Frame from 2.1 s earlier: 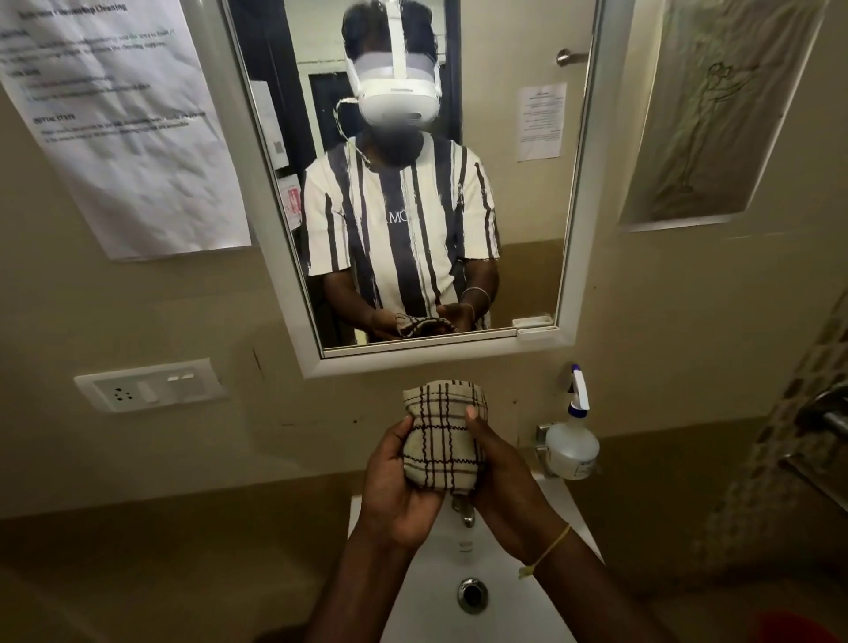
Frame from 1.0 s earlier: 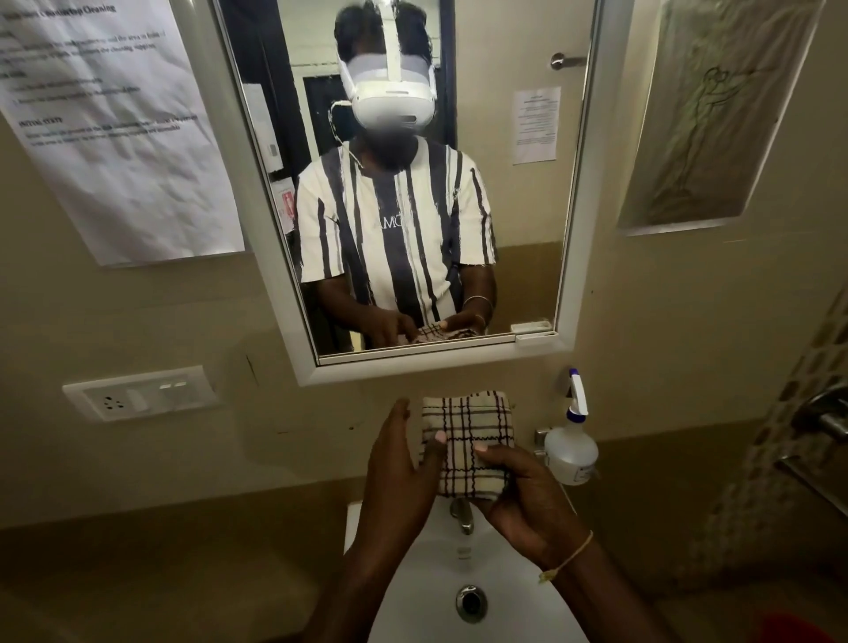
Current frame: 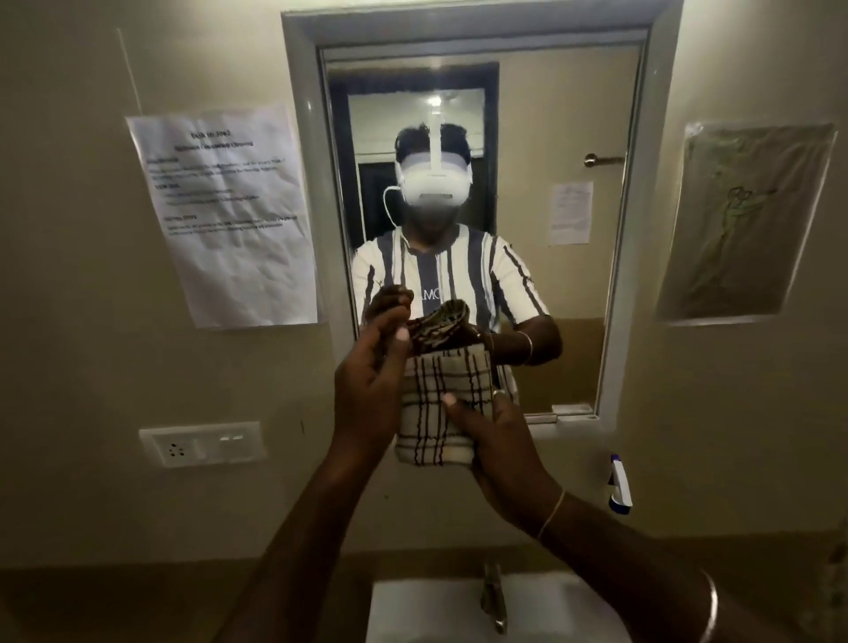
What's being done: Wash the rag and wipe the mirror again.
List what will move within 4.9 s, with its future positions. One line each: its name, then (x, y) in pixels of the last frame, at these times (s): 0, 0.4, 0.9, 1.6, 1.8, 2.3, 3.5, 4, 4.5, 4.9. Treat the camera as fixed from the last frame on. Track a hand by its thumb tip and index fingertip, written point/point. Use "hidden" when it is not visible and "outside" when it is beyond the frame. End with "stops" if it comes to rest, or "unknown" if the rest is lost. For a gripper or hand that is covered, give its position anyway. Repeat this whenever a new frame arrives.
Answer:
beige checked rag: (443, 404) (470, 176) (394, 100) (364, 118) (361, 113) (476, 93) (368, 110) (516, 148) (553, 166) (393, 196)
left hand: (397, 331)/(404, 310) (345, 191)/(362, 175) (331, 121)/(337, 101) (304, 157)/(298, 121) (308, 164)/(291, 124) (381, 134)/(364, 88) unknown
right hand: (450, 401)/(446, 380) (448, 198)/(464, 171) (371, 144)/(373, 87) (333, 186)/(327, 117) (334, 175)/(322, 102) (439, 151)/(446, 73) (328, 171)/(330, 92) (471, 196)/(488, 120) (507, 197)/(555, 130) (352, 240)/(362, 172)

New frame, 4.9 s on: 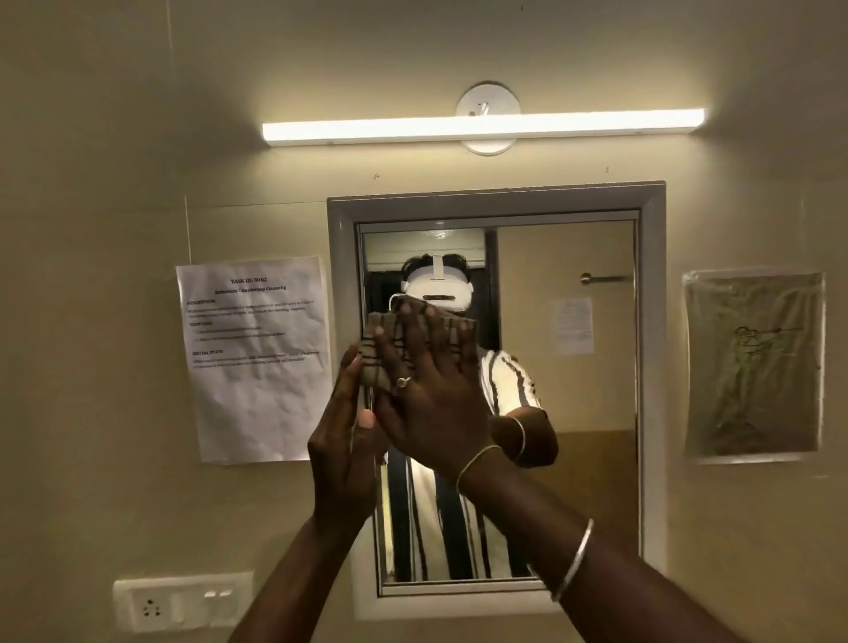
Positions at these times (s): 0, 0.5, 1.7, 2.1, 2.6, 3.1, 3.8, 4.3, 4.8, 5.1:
beige checked rag: (416, 345) (515, 354) (432, 417) (583, 431) (448, 458) (508, 489) (449, 532) (472, 555) (537, 559) (436, 583)
left hand: (368, 402)/(357, 361) (377, 403)/(357, 364) (350, 417)/(345, 375) (363, 421)/(351, 379) (358, 439)/(356, 400) (361, 463)/(358, 421) (363, 468)/(360, 427) (360, 470)/(359, 431) (362, 470)/(364, 430) (348, 471)/(357, 427)
right hand: (375, 386)/(388, 324) (476, 392)/(493, 330) (409, 465)/(406, 404) (540, 459)/(575, 403) (410, 492)/(418, 433) (475, 518)/(481, 459) (414, 566)/(421, 504) (454, 593)/(442, 535) (504, 595)/(512, 536) (414, 632)/(403, 571)

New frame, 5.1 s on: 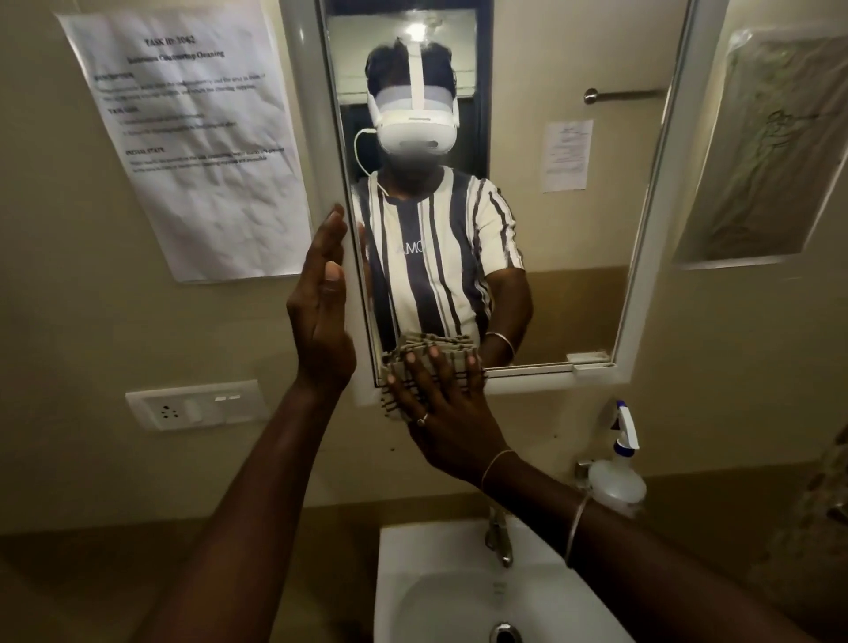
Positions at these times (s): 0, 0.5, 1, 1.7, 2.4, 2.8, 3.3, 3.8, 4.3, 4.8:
beige checked rag: (429, 374) (394, 377) (373, 258) outside outside outside outside outside (702, 15) (647, 217)
left hand: (336, 264)/(340, 220) (306, 255)/(330, 218) (284, 201)/(313, 166) (195, 10)/outside outside outside outside outside (550, 61)/(543, 36) (596, 173)/(597, 141)
right hand: (410, 410)/(398, 365) (380, 410)/(359, 364) (326, 304)/(321, 239) (279, 72)/outside outside outside outside outside (655, 58)/outside (609, 253)/(632, 185)

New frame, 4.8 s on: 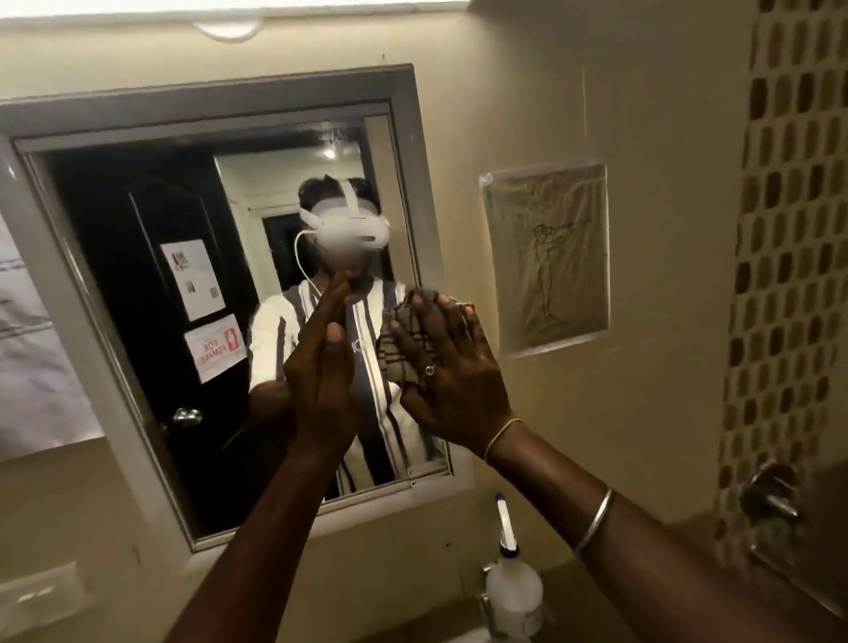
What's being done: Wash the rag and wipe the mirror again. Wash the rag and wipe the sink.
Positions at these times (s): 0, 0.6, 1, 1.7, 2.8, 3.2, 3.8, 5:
beige checked rag: (424, 338) (444, 465) (431, 482) (323, 525) (232, 573) (227, 616) outside outside
left hand: (334, 320)/(343, 288) (365, 412)/(376, 379) (352, 444)/(361, 408) (255, 499)/(276, 459) (153, 584)/(147, 543) (212, 613)/(215, 589) outside outside
right hand: (402, 373)/(400, 314) (426, 498)/(426, 445) (408, 499)/(446, 457) (281, 552)/(307, 502) outside/(173, 591) outside/(209, 623) outside outside

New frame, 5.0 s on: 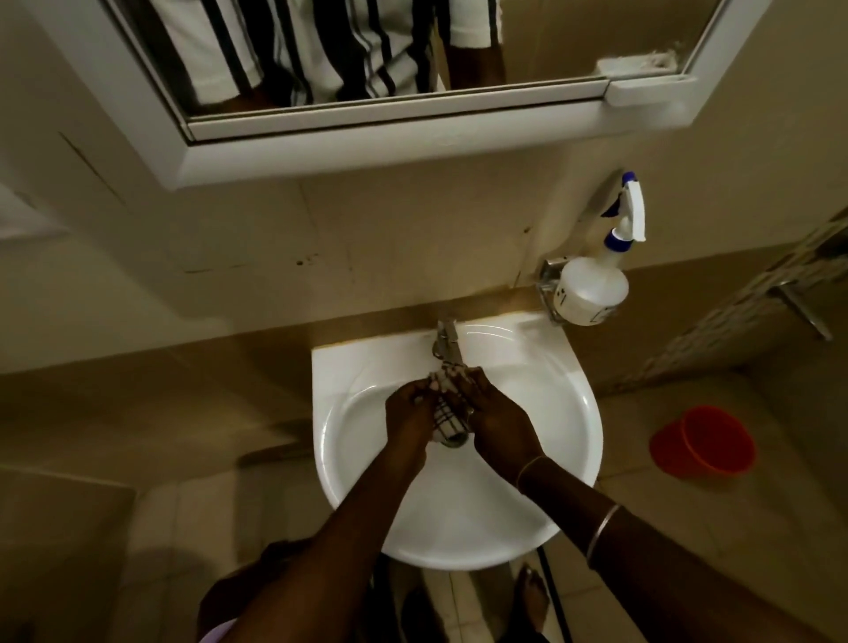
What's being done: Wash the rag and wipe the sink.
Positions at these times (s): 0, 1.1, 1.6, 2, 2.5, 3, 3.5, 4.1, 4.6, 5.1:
beige checked rag: (449, 408) (425, 417) (402, 350) (376, 353) (336, 373) (330, 376) (318, 431) (357, 542) (448, 563) (548, 531)
left hand: (431, 384)/(437, 381) (400, 404)/(405, 396) (392, 336)/(390, 330) (328, 363)/(334, 355) (303, 399)/(304, 385) (297, 411)/(300, 397) (298, 446)/(303, 430) (339, 528)/(337, 507) (425, 565)/(430, 543) (534, 526)/(536, 507)
right hand: (466, 414)/(446, 382) (441, 445)/(431, 399) (377, 393)/(403, 347) (357, 376)/(380, 333) (333, 396)/(326, 371) (310, 400)/(313, 377) (307, 465)/(302, 429) (363, 583)/(344, 526) (467, 601)/(454, 590) (545, 558)/(560, 555)

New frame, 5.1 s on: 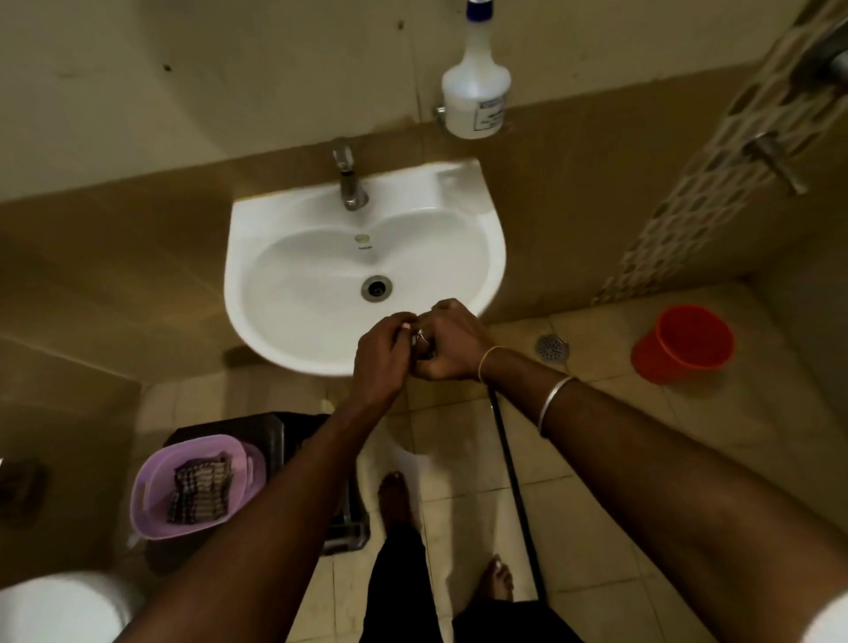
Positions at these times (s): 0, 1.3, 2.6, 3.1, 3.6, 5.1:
beige checked rag: (421, 337) (478, 197) (393, 185) (391, 187) (370, 158) (337, 214)
left hand: (404, 328)/(416, 320) (435, 218)/(432, 207) (350, 223)/(356, 207) (332, 227)/(336, 207) (326, 216)/(331, 198) (299, 209)/(309, 199)
right hand: (415, 359)/(434, 361) (454, 212)/(474, 169) (363, 209)/(373, 182) (369, 193)/(379, 180) (371, 135)/(363, 146) (363, 203)/(346, 191)

